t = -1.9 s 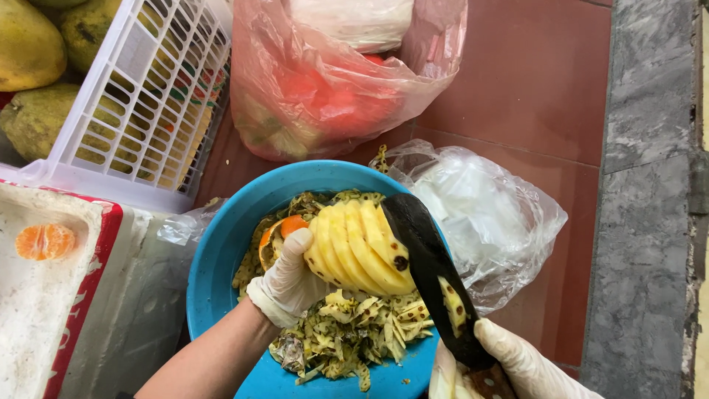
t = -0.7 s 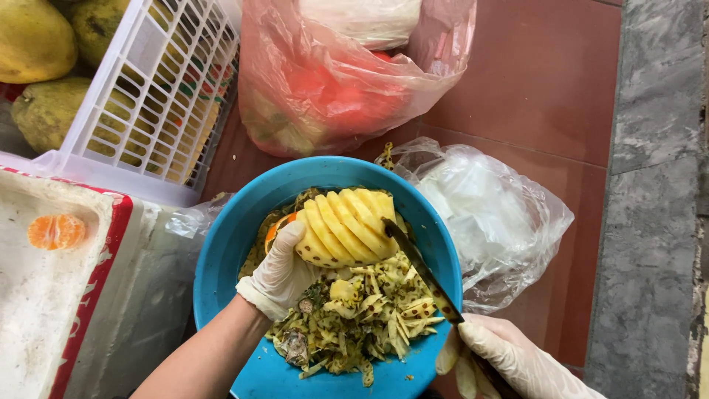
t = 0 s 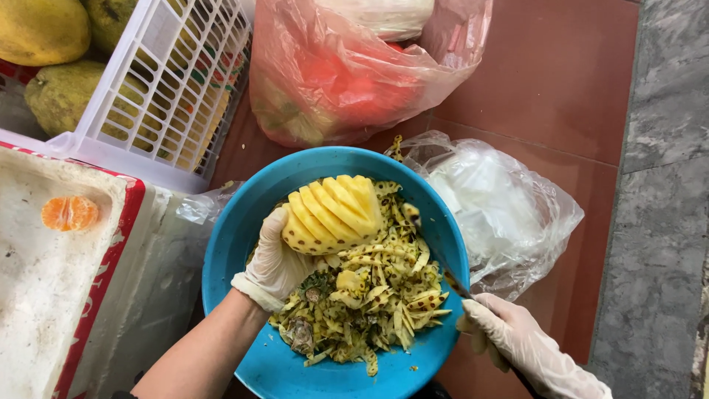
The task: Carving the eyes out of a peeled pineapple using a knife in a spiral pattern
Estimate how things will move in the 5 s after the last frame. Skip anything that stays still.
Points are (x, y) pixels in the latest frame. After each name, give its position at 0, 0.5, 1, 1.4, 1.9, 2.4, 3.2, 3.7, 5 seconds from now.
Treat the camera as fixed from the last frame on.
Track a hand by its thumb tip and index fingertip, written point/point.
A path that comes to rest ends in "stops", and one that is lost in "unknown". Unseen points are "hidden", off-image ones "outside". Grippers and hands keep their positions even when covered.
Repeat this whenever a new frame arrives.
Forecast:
peeled yellow pineapple: (331, 215) (337, 224) (339, 231) (388, 277) (424, 310) (370, 314) (288, 261) (294, 262) (318, 247)
dark-bladed knife with wooden handle: (471, 301) (456, 288) (562, 350) (519, 265) (475, 292) (438, 313) (394, 309) (399, 312) (433, 326)
left hand: (282, 209)/(323, 194) (287, 219)/(324, 203) (289, 223)/(335, 212) (335, 254)/(390, 257) (381, 372)/(394, 280) (318, 352)/(336, 254) (223, 272)/(284, 226) (230, 269)/(285, 223) (256, 247)/(304, 210)
right hand: (464, 298)/(464, 330) (461, 307)/(489, 302) (589, 381)/(589, 377) (493, 296)/(462, 264) (467, 301)/(420, 319) (444, 307)/(411, 352) (412, 354)/(416, 339) (417, 357)/(416, 341) (451, 342)/(410, 387)

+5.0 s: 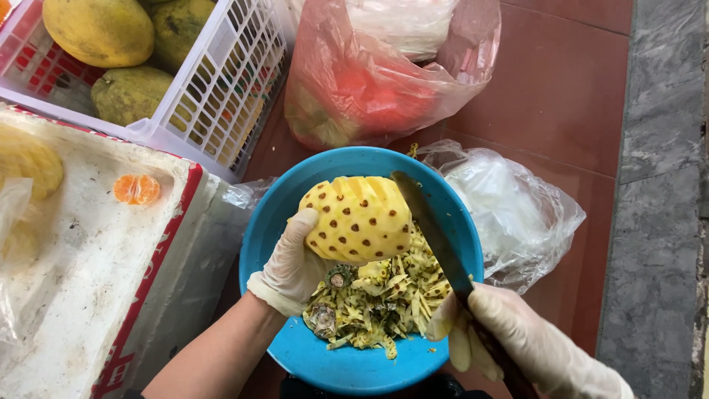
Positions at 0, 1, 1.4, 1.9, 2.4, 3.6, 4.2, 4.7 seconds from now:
peeled yellow pineapple: (356, 219) (366, 220) (367, 221) (385, 244) (368, 217) (375, 222) (387, 219) (397, 216)
dark-bladed knife with wooden handle: (458, 279) (457, 275) (455, 275) (456, 266) (435, 280) (434, 277) (434, 272) (437, 267)
left hand: (309, 212)/(341, 192) (317, 202)/(356, 186) (318, 205)/(354, 185) (353, 229)/(375, 204) (325, 197)/(352, 193) (339, 200)/(369, 199) (352, 205)/(372, 191) (367, 208)/(376, 181)
right hand: (474, 287)/(436, 335) (480, 277)/(435, 343) (475, 274)/(435, 345) (473, 256)/(432, 330) (453, 314)/(447, 304) (452, 310)/(448, 298) (448, 303)/(452, 318) (451, 301)/(442, 319)

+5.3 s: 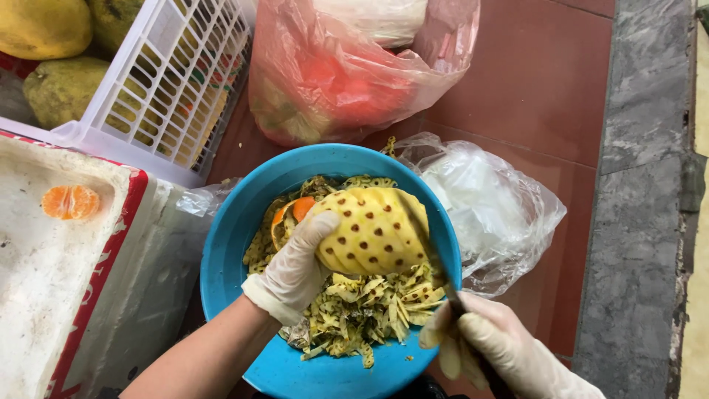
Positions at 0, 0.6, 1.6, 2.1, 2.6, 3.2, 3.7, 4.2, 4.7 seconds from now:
peeled yellow pineapple: (370, 231) (361, 237) (373, 240) (365, 236) (378, 238) (373, 243) (371, 239) (380, 249) (388, 254)
dark-bladed knife with wooden handle: (449, 290) (447, 296) (440, 286) (427, 292) (422, 276) (460, 286) (452, 290) (450, 289) (452, 274)
left hand: (331, 218)/(350, 196) (317, 209)/(353, 207) (340, 226)/(360, 204) (321, 211)/(364, 203) (344, 225)/(363, 199) (344, 232)/(357, 206) (346, 240)/(351, 202) (362, 254)/(362, 212) (376, 270)/(371, 215)
right hand: (460, 313)/(435, 339) (477, 306)/(428, 363) (451, 297)/(424, 337) (447, 328)/(449, 335) (437, 309)/(442, 323) (494, 306)/(435, 349) (479, 304)/(450, 359) (466, 284)/(431, 357) (464, 270)/(428, 342)

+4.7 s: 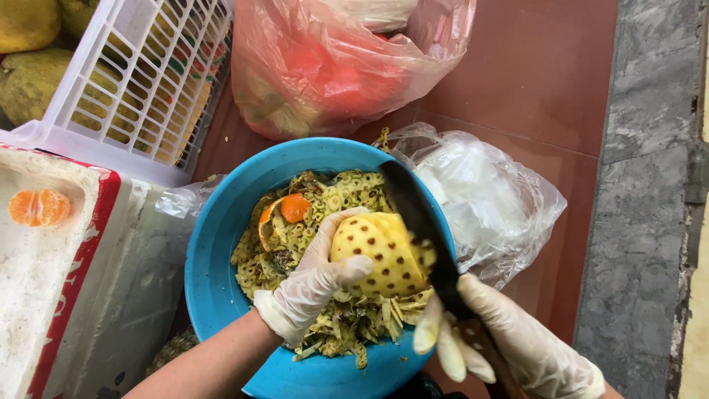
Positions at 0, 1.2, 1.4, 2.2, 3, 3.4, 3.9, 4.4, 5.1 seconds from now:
peeled yellow pineapple: (379, 254) (351, 248) (353, 250) (344, 241) (344, 243) (342, 237) (345, 242) (347, 238) (353, 238)
dark-bladed knife with wooden handle: (445, 274) (472, 266) (472, 264) (441, 294) (422, 285) (439, 298) (466, 294) (455, 287) (409, 289)
left hand: (365, 271)/(361, 212) (322, 240)/(327, 215) (321, 241)/(328, 220) (308, 234)/(332, 205) (307, 235)/(331, 210) (300, 229)/(325, 206) (303, 228)/(336, 215) (302, 222)/(336, 216) (307, 218)/(346, 218)
right hand: (457, 270)/(420, 344) (503, 272)/(448, 287) (502, 266)/(440, 292) (468, 294)/(430, 311) (431, 316)/(437, 310) (459, 310)/(429, 363) (495, 290)/(458, 293) (469, 293)/(425, 337) (429, 325)/(428, 311)

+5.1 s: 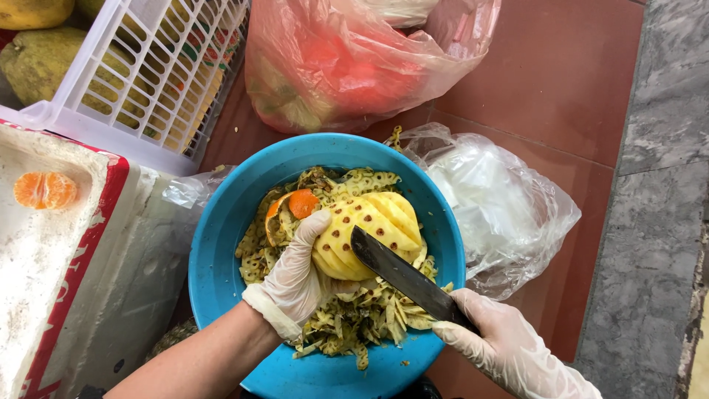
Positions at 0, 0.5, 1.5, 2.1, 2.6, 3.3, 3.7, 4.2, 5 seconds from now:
peeled yellow pineapple: (367, 235) (379, 242) (382, 246) (383, 247) (395, 250) (400, 247) (383, 237) (383, 237) (395, 238)
dark-bladed knife with wooden handle: (420, 289) (411, 282) (452, 291) (447, 295) (445, 287) (436, 289) (422, 294) (421, 295) (455, 294)
left hand: (323, 211)/(360, 214) (339, 222)/(371, 218) (340, 218)/(373, 225) (341, 216)/(378, 220) (355, 228)/(381, 219) (386, 262)/(375, 206) (369, 252)/(353, 198) (369, 254)/(355, 199) (378, 258)/(370, 200)
right hand: (440, 327)/(437, 312) (434, 320)/(421, 303) (488, 318)/(443, 334) (483, 326)/(439, 345) (477, 309)/(423, 357) (445, 312)/(421, 335) (439, 331)/(435, 339) (440, 334)/(431, 345) (486, 323)/(422, 313)

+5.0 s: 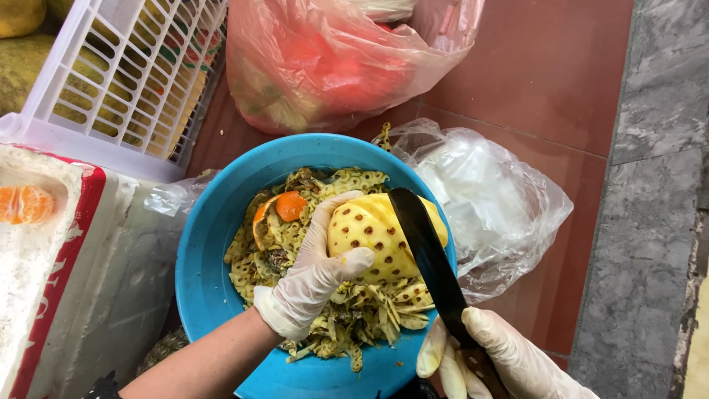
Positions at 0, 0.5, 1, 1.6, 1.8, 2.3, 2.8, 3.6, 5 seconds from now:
peeled yellow pineapple: (385, 236) (394, 248) (387, 244) (378, 234) (378, 234) (392, 239) (398, 239) (390, 234) (404, 251)
dark-bladed knife with wooden handle: (444, 292) (441, 289) (468, 281) (418, 298) (417, 297) (414, 299) (413, 287) (451, 298) (433, 284)
left hand: (367, 257)/(360, 198) (376, 276)/(371, 205) (372, 258)/(360, 207) (335, 214)/(366, 212) (334, 215)/(366, 211) (347, 231)/(371, 199) (376, 260)/(368, 202) (356, 233)/(362, 205) (385, 272)/(377, 212)
right hand: (476, 321)/(411, 313) (470, 303)/(420, 367) (485, 301)/(436, 347) (436, 335)/(438, 335) (436, 335)/(436, 329) (432, 338)/(439, 343) (428, 324)/(424, 334) (476, 311)/(432, 366) (454, 293)/(411, 350)

